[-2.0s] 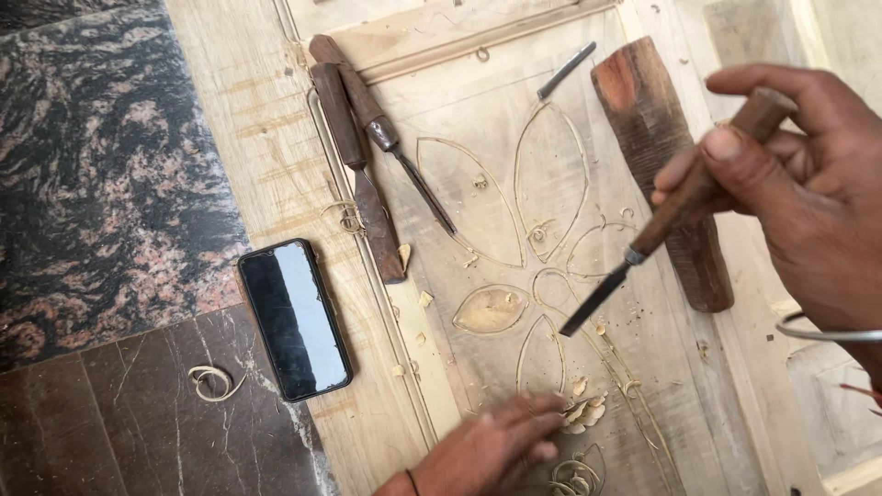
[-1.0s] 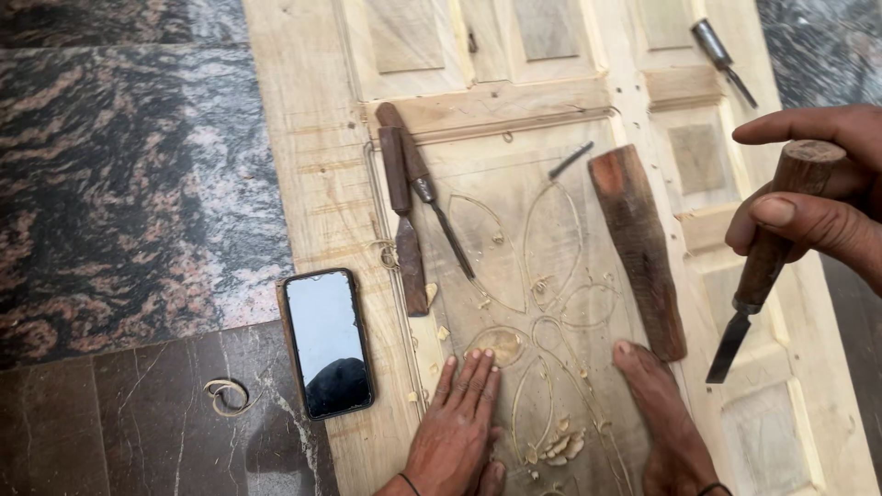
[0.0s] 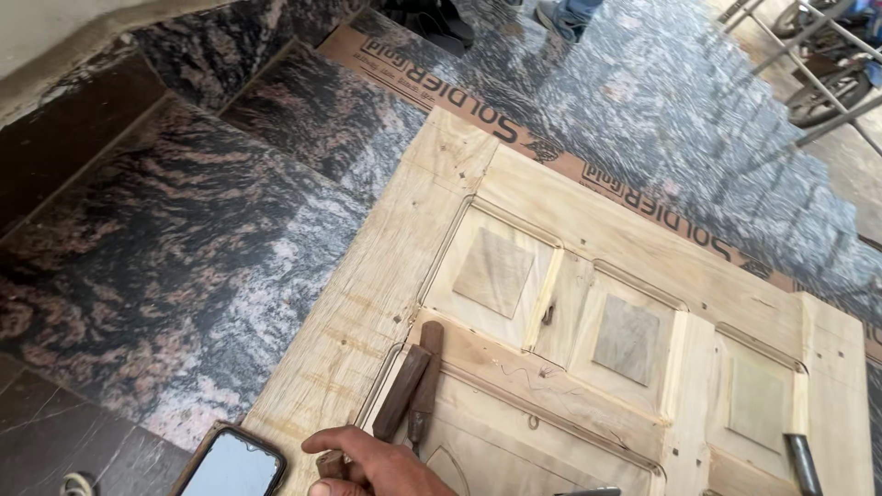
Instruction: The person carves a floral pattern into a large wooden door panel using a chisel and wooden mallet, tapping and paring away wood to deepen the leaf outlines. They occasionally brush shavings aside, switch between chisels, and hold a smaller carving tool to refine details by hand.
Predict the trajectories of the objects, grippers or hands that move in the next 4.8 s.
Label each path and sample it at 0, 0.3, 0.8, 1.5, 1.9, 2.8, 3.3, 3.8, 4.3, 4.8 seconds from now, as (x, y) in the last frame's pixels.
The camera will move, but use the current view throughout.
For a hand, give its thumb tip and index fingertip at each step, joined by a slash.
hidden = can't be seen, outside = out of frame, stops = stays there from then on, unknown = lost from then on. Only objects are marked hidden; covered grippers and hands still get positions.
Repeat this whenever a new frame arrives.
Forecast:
wooden-handled flat chisel: (335, 475) outside outside outside outside outside outside outside outside outside
left hand: (408, 485)/(422, 451) outside outside outside outside outside outside outside outside outside
right hand: (317, 470)/(310, 442) (295, 481)/(283, 454) outside/(184, 459) outside outside outside outside outside outside outside

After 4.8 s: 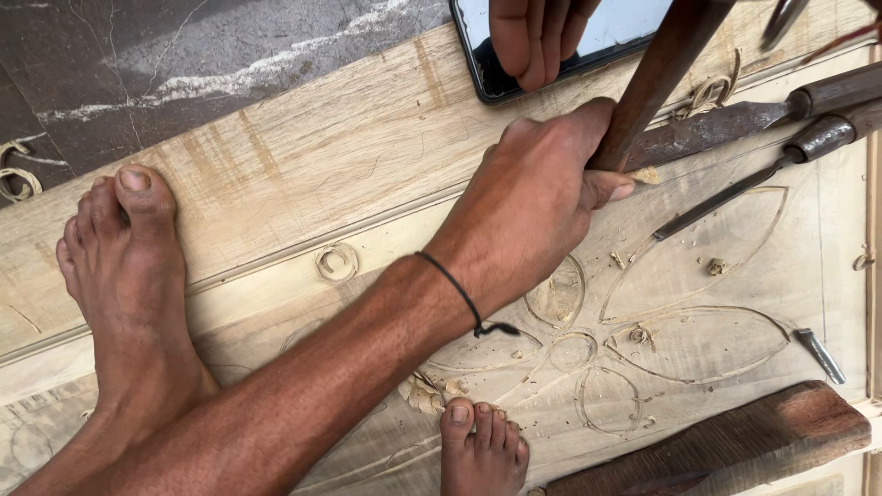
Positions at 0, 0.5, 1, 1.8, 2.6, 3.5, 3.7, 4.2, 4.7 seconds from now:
wooden-handled flat chisel: (615, 145) (602, 146) (589, 146) (582, 138) (572, 149) (566, 148) (559, 151) (559, 146) (570, 148)
left hand: (630, 181)/(614, 166) (621, 189)/(600, 172) (607, 185)/(588, 179) (601, 176)/(584, 177) (597, 193)/(578, 191) (590, 187)/(572, 181) (585, 191)/(569, 188) (585, 182)/(567, 179) (594, 189)/(579, 174)

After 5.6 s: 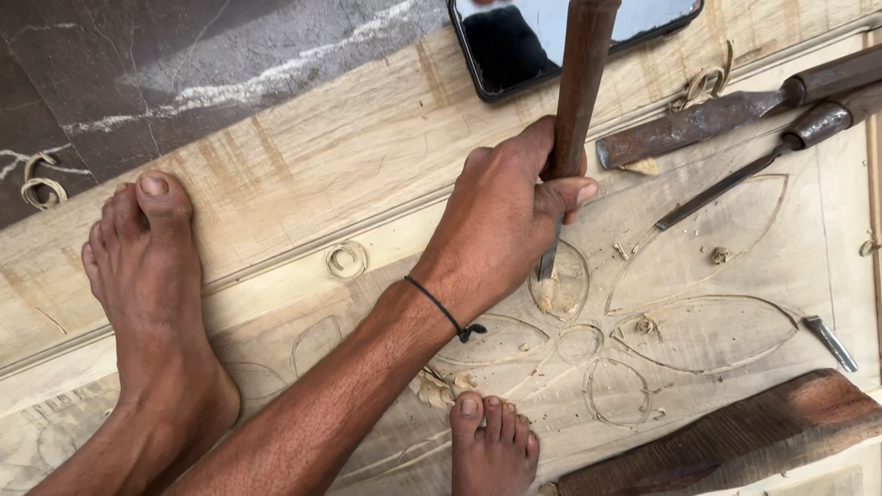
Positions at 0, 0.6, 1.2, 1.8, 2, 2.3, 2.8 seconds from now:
wooden-handled flat chisel: (569, 145) (557, 153) (538, 146) (553, 152) (554, 138) (566, 145) (523, 168)
left hand: (593, 188)/(577, 177) (582, 191)/(565, 185) (571, 187)/(554, 185) (579, 192)/(558, 189) (578, 183)/(563, 176) (583, 197)/(565, 197) (548, 201)/(531, 193)
right hand: (467, 401)/(492, 400) (470, 398)/(493, 396) (468, 396)/(491, 392) (467, 398)/(492, 392) (465, 392)/(495, 388) (467, 401)/(493, 395) (384, 14)/(458, 131)

